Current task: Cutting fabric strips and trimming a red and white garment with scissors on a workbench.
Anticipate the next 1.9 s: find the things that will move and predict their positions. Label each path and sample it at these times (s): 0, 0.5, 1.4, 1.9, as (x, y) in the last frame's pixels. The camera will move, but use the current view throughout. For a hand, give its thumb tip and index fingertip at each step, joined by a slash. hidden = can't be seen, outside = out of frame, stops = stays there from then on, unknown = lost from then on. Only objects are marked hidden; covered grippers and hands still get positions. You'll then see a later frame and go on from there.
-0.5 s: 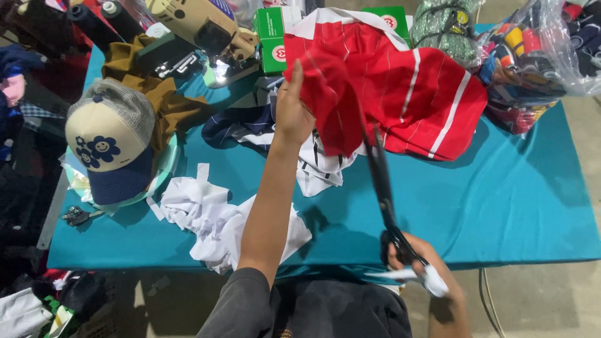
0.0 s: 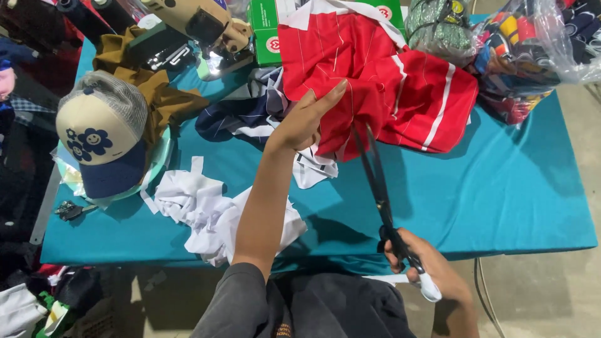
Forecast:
large black scissors: (383, 207) (371, 183) (354, 165) (353, 165)
left hand: (340, 89)/(337, 94) (333, 82)/(332, 96) (338, 94)/(338, 86) (344, 101)/(338, 83)
right hand: (409, 267)/(384, 250) (384, 248)/(366, 223) (368, 218)/(352, 205) (366, 219)/(349, 204)

